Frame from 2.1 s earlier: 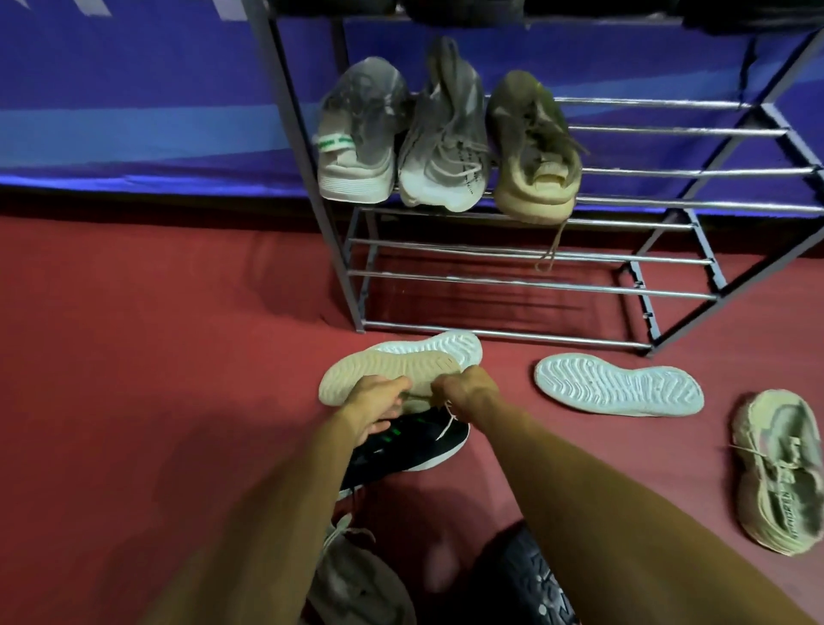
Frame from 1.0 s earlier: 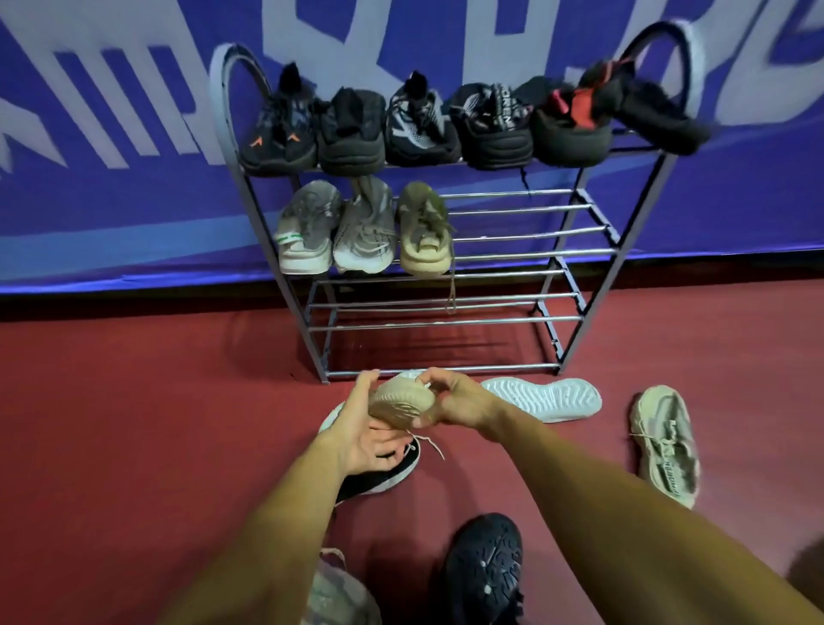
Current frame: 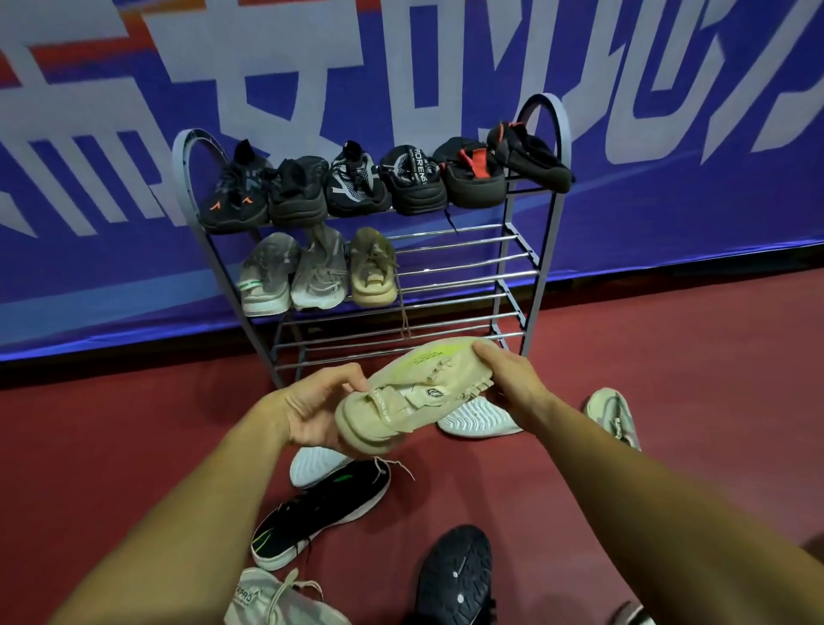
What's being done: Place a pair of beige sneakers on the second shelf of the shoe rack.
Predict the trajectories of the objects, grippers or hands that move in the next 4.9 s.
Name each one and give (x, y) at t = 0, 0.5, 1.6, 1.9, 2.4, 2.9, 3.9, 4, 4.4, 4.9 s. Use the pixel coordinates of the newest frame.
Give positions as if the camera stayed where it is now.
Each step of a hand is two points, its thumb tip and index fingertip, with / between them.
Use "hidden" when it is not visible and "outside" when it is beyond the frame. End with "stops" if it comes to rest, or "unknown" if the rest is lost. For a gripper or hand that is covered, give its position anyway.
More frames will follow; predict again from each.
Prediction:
beige sneaker with lime marking: (418, 390) (422, 312) (427, 270) (417, 259) stops
beige sneaker with grey and pink panels: (277, 603) (277, 603) (277, 603) (277, 603) (277, 603) (277, 603) (277, 603) (285, 621) (287, 618) (310, 601)
left hand: (375, 396)/(403, 411) (383, 310)/(388, 316) (436, 306)/(434, 306) (424, 295)/(424, 297) (413, 302)/(416, 309) (387, 386)/(387, 392) (323, 578)/(318, 580) (314, 591)/(313, 583) (311, 603)/(312, 594) (306, 564)/(323, 565)
right hand: (475, 346)/(465, 357) (487, 334)/(476, 330) (433, 309)/(437, 309) (427, 295)/(428, 293) (423, 289)/(421, 302) (417, 387)/(427, 400) (316, 607)/(324, 604) (312, 613)/(319, 609) (317, 607)/(346, 614) (353, 574)/(366, 577)

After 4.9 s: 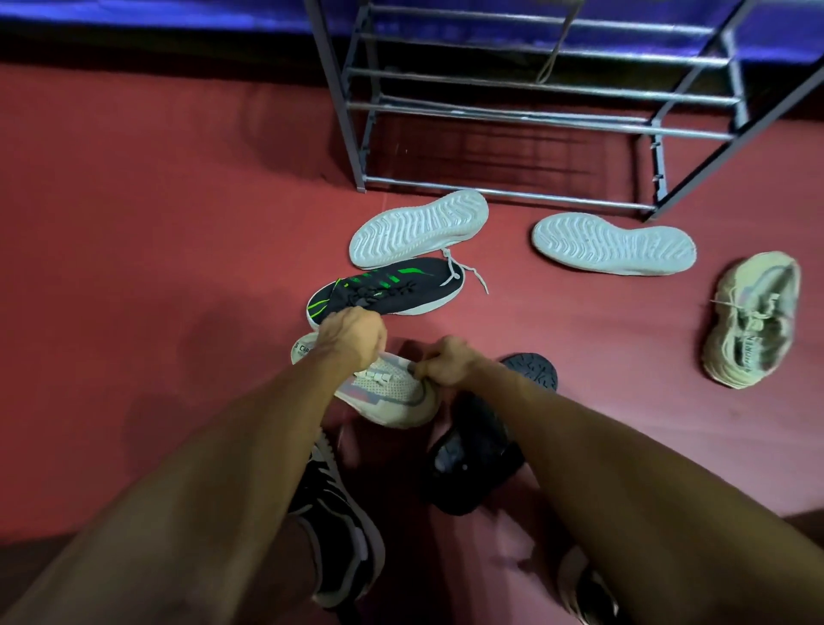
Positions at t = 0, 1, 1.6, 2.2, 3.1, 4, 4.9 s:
beige sneaker with grey and pink panels: (367, 383) (574, 170) (690, 48) outside outside outside outside
left hand: (365, 348)/(382, 354) (589, 127)/(597, 118) outside outside/(782, 16) outside/(757, 1) (718, 256)/(706, 261) (731, 352)/(723, 352)
right hand: (411, 369)/(422, 373) (734, 80)/(693, 120) (774, 97)/(710, 134) outside outside (749, 248)/(727, 271) (764, 368)/(770, 367)

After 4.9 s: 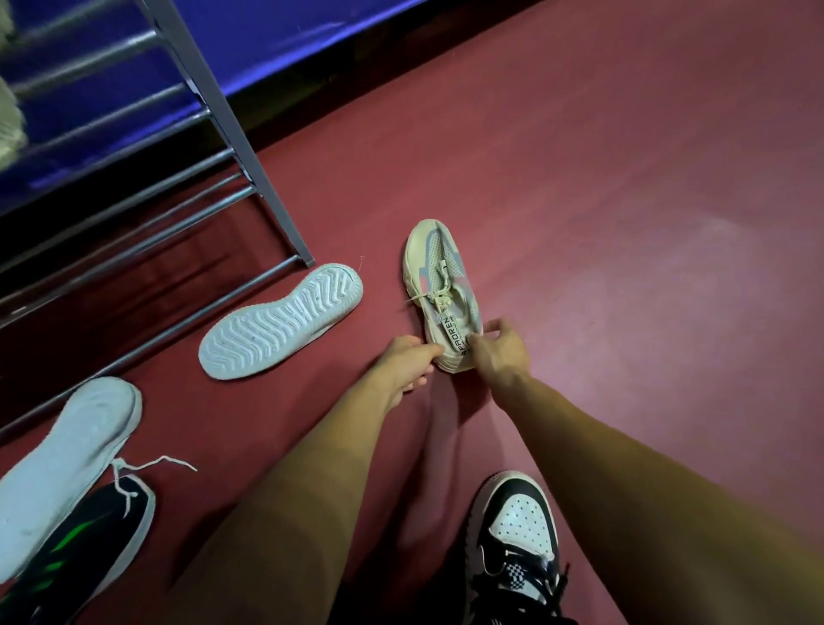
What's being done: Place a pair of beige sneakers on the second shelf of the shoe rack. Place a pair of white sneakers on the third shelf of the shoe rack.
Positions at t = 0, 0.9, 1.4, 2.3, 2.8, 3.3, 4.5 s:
beige sneaker with grey and pink panels: (442, 295) (113, 497) hidden hidden hidden hidden outside
left hand: (442, 346)/(436, 352) (345, 365)/(358, 350) (83, 422)/(96, 411) outside outside outside outside
right hand: (474, 340)/(477, 335) (362, 286)/(397, 311) outside/(177, 224) outside outside outside outside/(21, 83)

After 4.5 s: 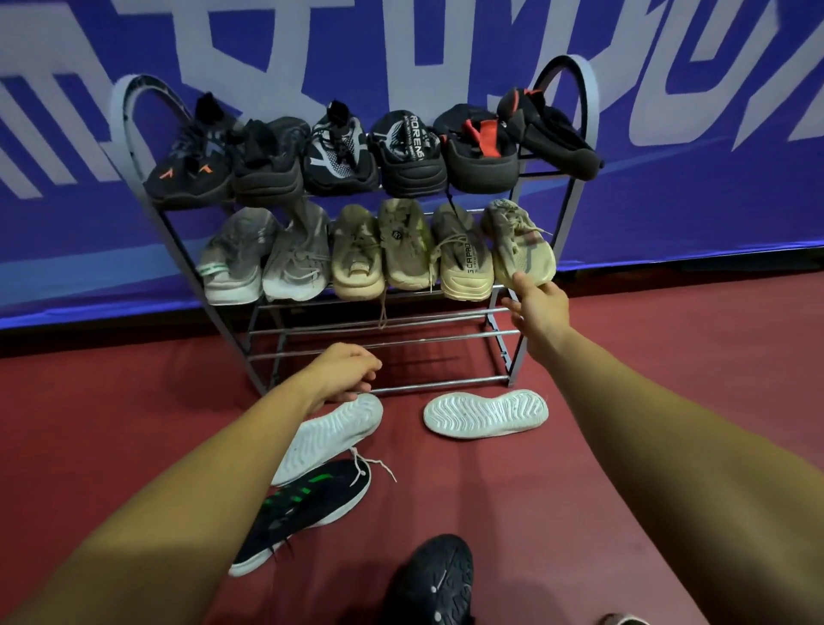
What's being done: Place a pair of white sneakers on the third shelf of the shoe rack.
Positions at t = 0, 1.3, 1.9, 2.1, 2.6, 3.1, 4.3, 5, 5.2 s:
white sneaker: (326, 438) (326, 438) (325, 431) (325, 430) (347, 452) (366, 433) (278, 334) stops
left hand: (377, 362)/(380, 366) (303, 458)/(301, 459) (310, 473)/(288, 458) (311, 473)/(280, 444) (329, 456)/(322, 476) (334, 459)/(353, 485) (274, 357)/(269, 344) (293, 385)/(290, 387) (352, 412)/(350, 415)
right hand: (516, 276)/(514, 278) (349, 433)/(357, 441) (324, 454)/(325, 462) (327, 452)/(327, 459) (352, 460)/(357, 453) (373, 456)/(372, 446) (294, 359)/(309, 351) (326, 379)/(334, 376) (378, 403)/(384, 403)

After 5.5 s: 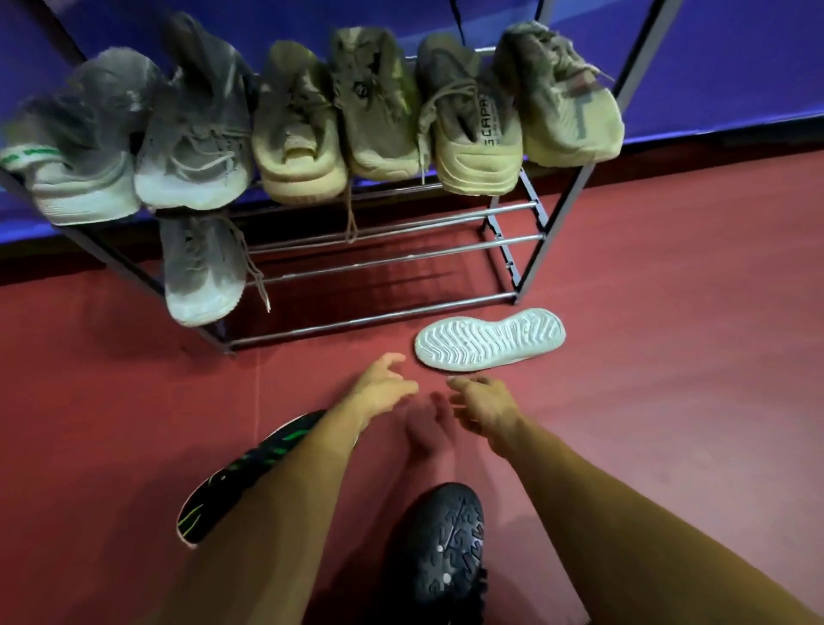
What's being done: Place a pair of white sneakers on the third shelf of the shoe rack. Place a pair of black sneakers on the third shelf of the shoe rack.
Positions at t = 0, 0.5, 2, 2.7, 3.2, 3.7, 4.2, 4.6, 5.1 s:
white sneaker: (489, 340) (492, 340) (381, 357) (335, 310) (282, 260) (263, 254) (264, 253) stops
left hand: (417, 386)/(409, 359) (441, 359)/(422, 335) (269, 425)/(262, 390) (297, 326)/(323, 330) (295, 306)/(300, 302) (276, 295)/(278, 297) (273, 291)/(276, 295) (301, 346)/(301, 347) (318, 423)/(310, 417)
right hand: (448, 382)/(447, 387) (472, 369)/(470, 370) (498, 307)/(458, 342) (387, 333)/(377, 315) (299, 287)/(308, 273) (275, 274)/(300, 265) (278, 270)/(304, 271) (294, 312)/(307, 327) (336, 417)/(356, 422)

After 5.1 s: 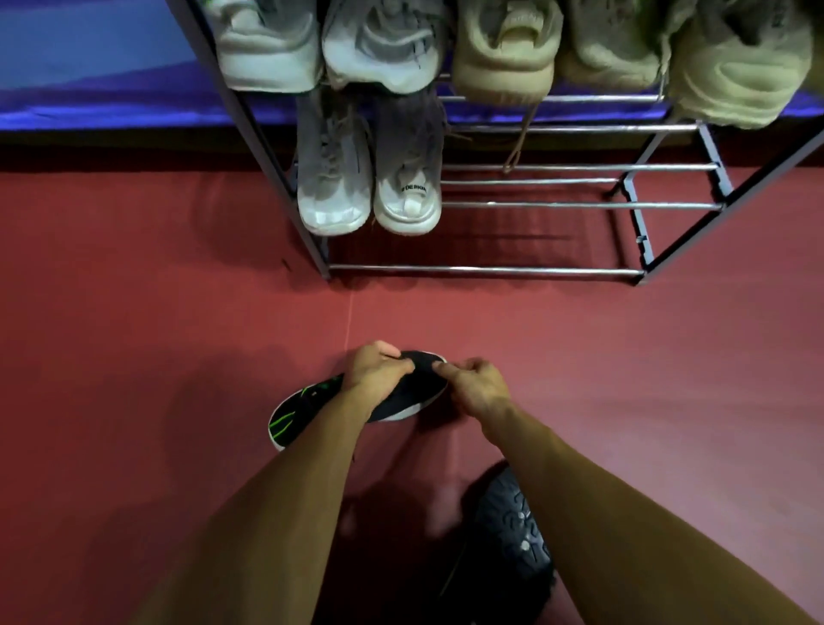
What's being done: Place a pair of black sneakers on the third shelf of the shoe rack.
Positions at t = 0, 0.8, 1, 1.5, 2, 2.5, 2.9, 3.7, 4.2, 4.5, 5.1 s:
black sneaker with green stripes: (358, 398) (363, 400) (375, 394) (449, 376) (476, 333) (499, 251) (514, 224) (503, 168) (500, 178) stops
black sneaker with lugged sole: (505, 541) (505, 541) (505, 541) (505, 541) (505, 541) (505, 541) (505, 541) (505, 541) (505, 541) (505, 541) (505, 580)
left hand: (412, 364)/(403, 356) (402, 359)/(402, 355) (413, 352)/(413, 350) (479, 326)/(465, 326) (427, 354)/(443, 335) (482, 302)/(484, 280) (509, 239)/(500, 238) (495, 204)/(484, 211) (483, 223)/(478, 231) (506, 327)/(495, 331) (492, 531)/(474, 503)
right hand: (432, 362)/(451, 371) (419, 373)/(425, 378) (432, 363)/(434, 377) (515, 318)/(517, 335) (550, 239)/(559, 271) (535, 273)/(523, 280) (533, 263)/(524, 263) (497, 198)/(507, 204) (504, 219)/(511, 225) (536, 304)/(545, 305) (536, 512)/(568, 479)

